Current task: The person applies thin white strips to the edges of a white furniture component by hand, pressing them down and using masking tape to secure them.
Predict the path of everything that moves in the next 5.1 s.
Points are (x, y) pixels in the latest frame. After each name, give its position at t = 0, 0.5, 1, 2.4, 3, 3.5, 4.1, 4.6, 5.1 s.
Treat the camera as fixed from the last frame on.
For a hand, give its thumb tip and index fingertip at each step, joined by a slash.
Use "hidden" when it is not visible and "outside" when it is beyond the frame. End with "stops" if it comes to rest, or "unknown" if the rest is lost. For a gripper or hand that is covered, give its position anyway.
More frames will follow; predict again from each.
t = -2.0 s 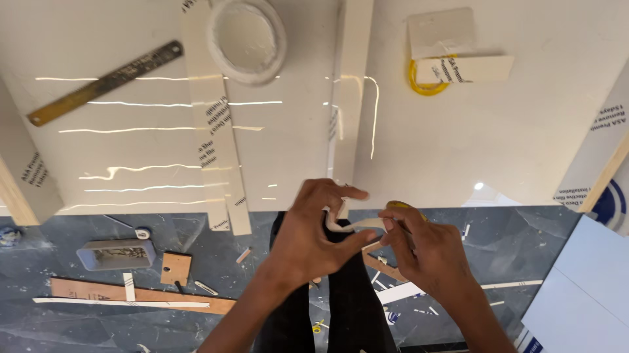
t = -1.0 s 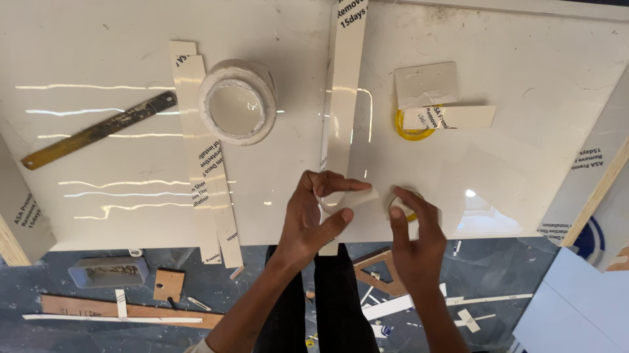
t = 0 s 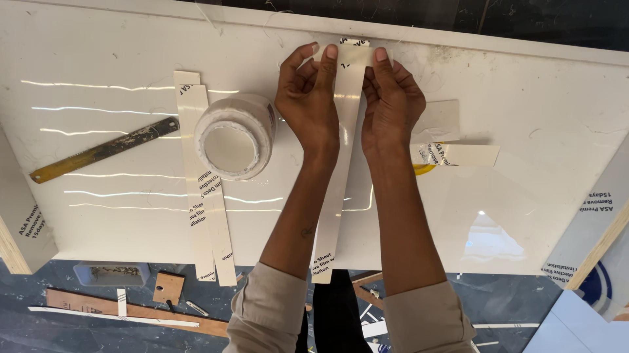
masking tape roll with yellow core: hidden hidden hidden (415, 242) (384, 311) (400, 307) (391, 311) (427, 243) (430, 228)
piece of masking tape: hidden hidden hidden hidden hidden (364, 289) (352, 298) (347, 272) (351, 238)
left hand: (332, 53)/(320, 49) (328, 45)/(318, 47) (333, 44)/(330, 50) (390, 107)/(374, 99) (359, 277)/(360, 276) (367, 312)/(357, 285) (366, 306)/(346, 302) (362, 298)/(331, 276) (352, 264)/(340, 241)
right hand: (382, 53)/(379, 61) (385, 50)/(377, 58) (373, 50)/(366, 60) (398, 257)/(403, 250) (389, 320)/(396, 279) (388, 297)/(387, 284) (380, 308)/(377, 289) (405, 246)/(405, 230) (392, 238)/(393, 220)

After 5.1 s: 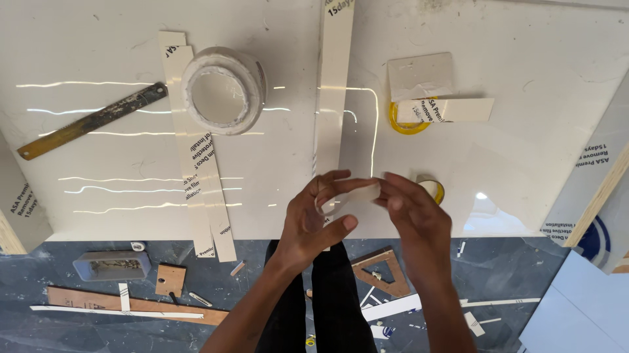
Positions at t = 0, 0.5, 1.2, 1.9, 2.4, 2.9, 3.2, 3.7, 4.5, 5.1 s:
masking tape roll with yellow core: (429, 190) (429, 190) (429, 190) (429, 190) (429, 190) (429, 190) (433, 193) (417, 254) (416, 257) (402, 247)
piece of masking tape: (352, 198) (358, 56) (343, 34) (343, 39) (339, 41) hidden hidden hidden hidden hidden
left hand: (353, 219)/(340, 199) (338, 63)/(323, 65) (318, 27)/(312, 35) (323, 28)/(319, 40) (319, 30)/(304, 52) (350, 34)/(326, 25) (371, 50)/(363, 39) (388, 225)/(384, 220) (393, 272)/(385, 250) (384, 268)/(363, 261)
right hand: (393, 196)/(393, 181) (393, 50)/(386, 61) (369, 28)/(370, 35) (360, 35)/(354, 46) (350, 38)/(351, 79) (444, 212)/(450, 204) (414, 215)/(419, 205) (414, 268)/(416, 252) (394, 262)/(398, 250) (389, 258)/(392, 241)

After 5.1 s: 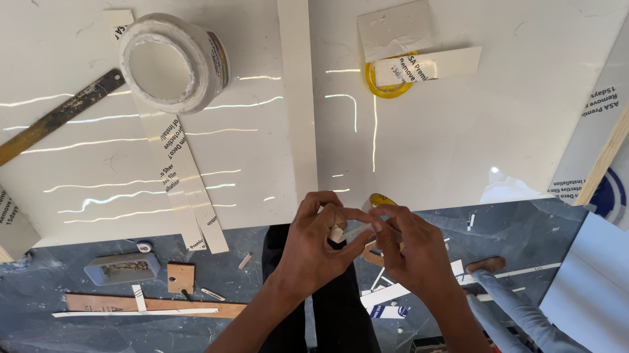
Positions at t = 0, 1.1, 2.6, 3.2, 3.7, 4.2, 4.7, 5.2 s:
masking tape roll with yellow core: (383, 211) (394, 156) (394, 156) (394, 156) (394, 156) (394, 156) (394, 176) (396, 219)
piece of masking tape: (351, 231) (312, 163) (290, 19) (295, 22) (289, 21) (293, 13) stops
left hand: (368, 235)/(344, 229) (326, 185)/(302, 165) (268, 19)/(274, 33) (280, 20)/(289, 30) (269, 11)/(269, 22) (302, 24)/outside (369, 169)/(375, 143) (335, 195)/(333, 191)
right hand: (374, 225)/(377, 209) (353, 161)/(348, 156) (328, 15)/(321, 25) (319, 18)/(312, 38) (315, 25)/(317, 57) (404, 176)/(413, 166) (385, 203)/(392, 198) (381, 227)/(385, 196)

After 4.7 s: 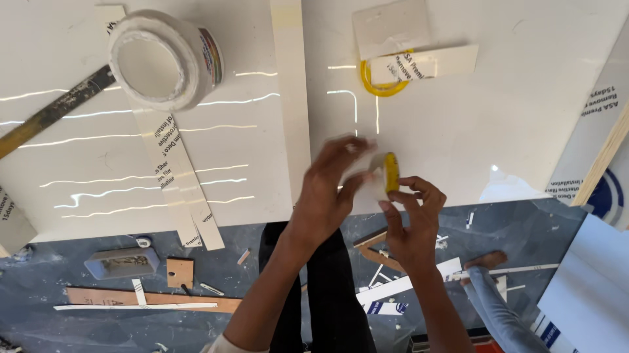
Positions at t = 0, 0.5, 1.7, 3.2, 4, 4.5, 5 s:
masking tape roll with yellow core: (387, 177) (388, 221) (380, 212) (402, 174) (390, 174) stops
piece of masking tape: hidden (354, 215) (347, 233) (311, 206) (300, 96) (277, 55) (277, 52)
left hand: (362, 171)/(367, 144) (328, 196)/(326, 193) (369, 233)/(348, 232) (335, 223)/(304, 202) (293, 110)/(276, 106) (266, 54)/(266, 57) (264, 51)/(264, 52)
right hand: (379, 204)/(386, 199) (374, 228)/(379, 197) (375, 226)/(378, 214) (378, 189)/(383, 160) (353, 96)/(350, 99) (322, 54)/(319, 60) (322, 51)/(315, 57)

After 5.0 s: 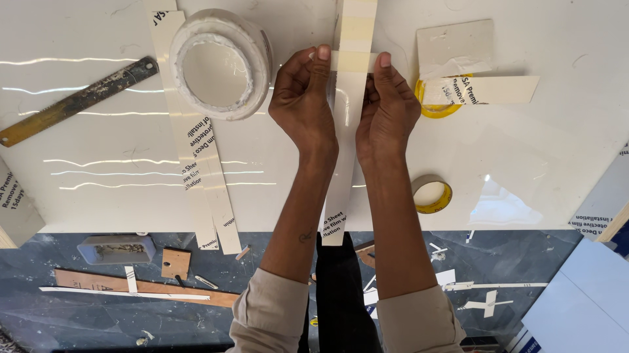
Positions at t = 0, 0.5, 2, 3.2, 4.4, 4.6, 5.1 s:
masking tape roll with yellow core: (430, 194) (430, 194) (424, 214) (373, 273) outside outside hidden
left hand: (323, 52)/(319, 52) (331, 52)/(326, 48) (397, 199)/(406, 169) (344, 251)/(345, 251) outside outside outside
right hand: (386, 59)/(373, 63) (371, 56)/(360, 75) (417, 231)/(415, 224) (367, 274)/(361, 243) outside outside unknown

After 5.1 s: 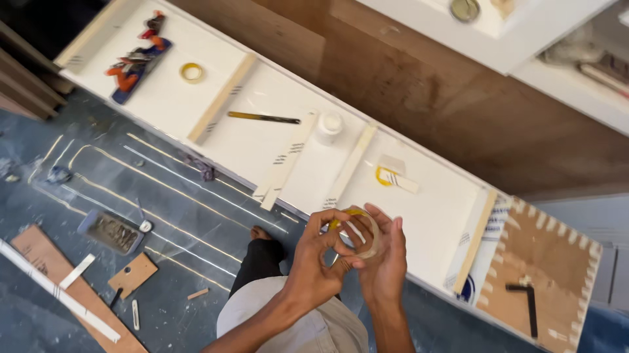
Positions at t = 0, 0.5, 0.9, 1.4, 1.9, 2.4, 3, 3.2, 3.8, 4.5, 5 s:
masking tape roll with yellow core: (354, 233) (303, 238) (199, 234) (141, 240) (135, 242) (112, 230) (98, 244) (85, 260) (109, 250) (120, 240) (123, 252)
left hand: (357, 263)/(348, 261) (298, 258)/(271, 221) (176, 253)/(159, 221) (106, 243)/(80, 239) (120, 246)/(89, 245) (92, 234)/(64, 233) (76, 265)/(39, 232) (62, 252)/(38, 236) (90, 261)/(85, 231) (99, 256)/(88, 229) (112, 255)/(110, 233)
right hand: (397, 223)/(370, 215) (340, 206)/(316, 213) (220, 236)/(226, 207) (166, 235)/(171, 215) (167, 224)/(172, 220) (140, 241)/(138, 218) (143, 248)/(134, 228) (123, 269)/(122, 242) (116, 261)/(117, 226) (145, 250)/(142, 228) (121, 263)/(126, 224)

